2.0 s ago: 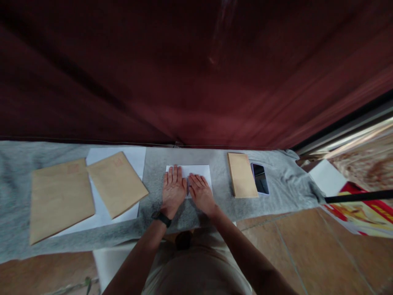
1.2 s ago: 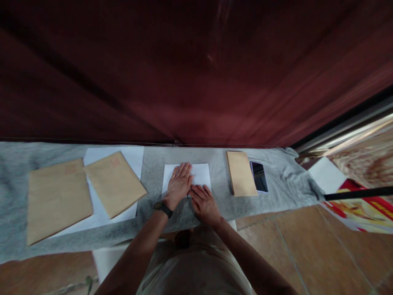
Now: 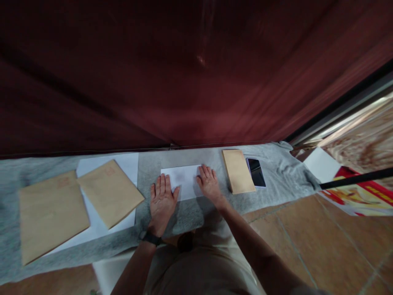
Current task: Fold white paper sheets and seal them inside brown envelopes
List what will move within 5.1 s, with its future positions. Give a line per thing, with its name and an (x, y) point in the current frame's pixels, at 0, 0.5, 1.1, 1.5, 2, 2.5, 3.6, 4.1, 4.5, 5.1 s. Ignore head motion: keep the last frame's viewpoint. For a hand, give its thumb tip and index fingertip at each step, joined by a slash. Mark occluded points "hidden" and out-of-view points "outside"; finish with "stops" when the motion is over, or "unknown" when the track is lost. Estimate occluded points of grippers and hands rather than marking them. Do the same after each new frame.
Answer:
folded white paper sheet: (185, 184) (185, 182) (186, 183) (185, 183) (187, 155) (185, 186) (185, 187) (185, 186) (185, 186) (184, 183)
left hand: (177, 188)/(168, 175) (177, 189)/(167, 176) (181, 191)/(170, 179) (187, 211)/(183, 196) (171, 218)/(170, 202) (172, 197)/(166, 188) (181, 181)/(181, 170) (177, 215)/(182, 202) (170, 213)/(178, 207) (170, 197)/(171, 198)
right hand: (197, 177)/(199, 168) (201, 168)/(198, 164) (204, 178)/(204, 182) (204, 178)/(205, 182) (209, 164)/(204, 161) (189, 210)/(181, 206) (192, 214)/(185, 205) (193, 212)/(185, 205) (203, 204)/(197, 202) (201, 189)/(202, 196)

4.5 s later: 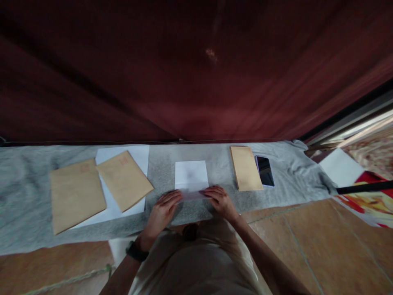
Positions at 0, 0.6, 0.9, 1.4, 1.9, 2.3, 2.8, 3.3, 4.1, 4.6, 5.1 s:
folded white paper sheet: (192, 179) (191, 176) (191, 176) (191, 174) (191, 172) stops
left hand: (176, 203)/(184, 198) (177, 188)/(178, 190) (178, 188)/(178, 190) (177, 178)/(176, 181) (178, 174)/(176, 176) (178, 170)/(175, 174) (177, 170)/(174, 172) (177, 170)/(174, 172) (190, 176)/(187, 165) (190, 175)/(182, 164) (183, 178)/(182, 165)
right hand: (208, 197)/(202, 195) (207, 183)/(208, 190) (207, 182)/(208, 189) (206, 177)/(206, 177) (205, 172)/(207, 173) (204, 169)/(207, 170) (197, 175)/(195, 168) (190, 180)/(192, 168) (193, 180)/(192, 169) (204, 178)/(204, 167) (187, 177)/(189, 166)

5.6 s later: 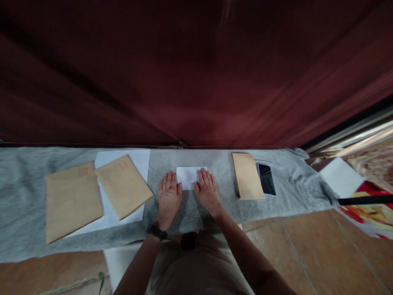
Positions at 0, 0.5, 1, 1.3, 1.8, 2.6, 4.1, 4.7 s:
folded white paper sheet: (192, 178) (192, 177) (199, 173) (193, 186) stops
left hand: (180, 185)/(176, 175) (182, 180)/(178, 173) (183, 177)/(179, 172) (180, 184)/(178, 172) (178, 183)/(179, 169) (189, 195)/(187, 181) (182, 204)/(183, 191) (189, 207)/(187, 194)
right hand: (195, 184)/(199, 172) (195, 186)/(198, 172) (204, 177)/(199, 174) (210, 182)/(207, 177) (195, 192)/(194, 180) (197, 194)/(202, 179) (194, 194)/(193, 182) (199, 180)/(196, 176)

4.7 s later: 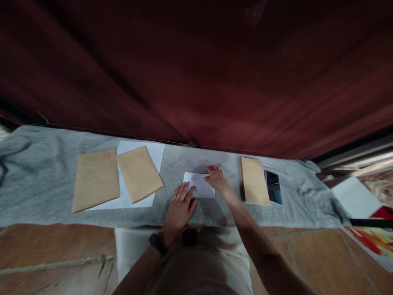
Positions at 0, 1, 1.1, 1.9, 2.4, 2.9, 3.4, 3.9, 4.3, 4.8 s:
folded white paper sheet: (200, 184) (200, 185) (200, 185) (198, 187) (209, 181) (206, 192) (207, 185) (204, 184) (204, 186) (207, 185)
left hand: (195, 201)/(195, 189) (188, 188)/(186, 188) (188, 188)/(185, 188) (188, 189)/(184, 188) (190, 184)/(191, 182) (190, 189)/(184, 173) (189, 186)/(186, 172) (193, 190)/(195, 181) (197, 199)/(195, 184) (196, 193)/(198, 183)
right hand: (207, 178)/(204, 174) (201, 190)/(199, 178) (198, 196)/(199, 183) (198, 192)/(201, 178) (210, 184)/(203, 179) (221, 189)/(222, 183) (195, 195)/(194, 183) (196, 196)/(195, 184) (212, 192)/(214, 181) (213, 193)/(212, 181)

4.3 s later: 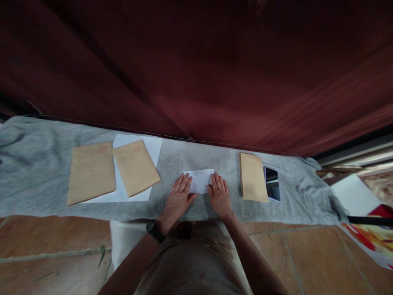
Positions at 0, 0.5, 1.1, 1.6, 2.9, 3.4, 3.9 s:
small brown envelope: (136, 167) (136, 167) (136, 167) (136, 167) hidden (155, 168) (171, 171)
left hand: (194, 194)/(192, 179) (193, 188)/(195, 178) (193, 186)/(195, 172) (178, 189)/(175, 175) unknown
right hand: (209, 188)/(211, 176) (210, 188)/(210, 177) (199, 185)/(200, 174) (201, 186)/(203, 174) (202, 185)/(203, 174) (200, 181)/(199, 173) (190, 183)/(189, 181)

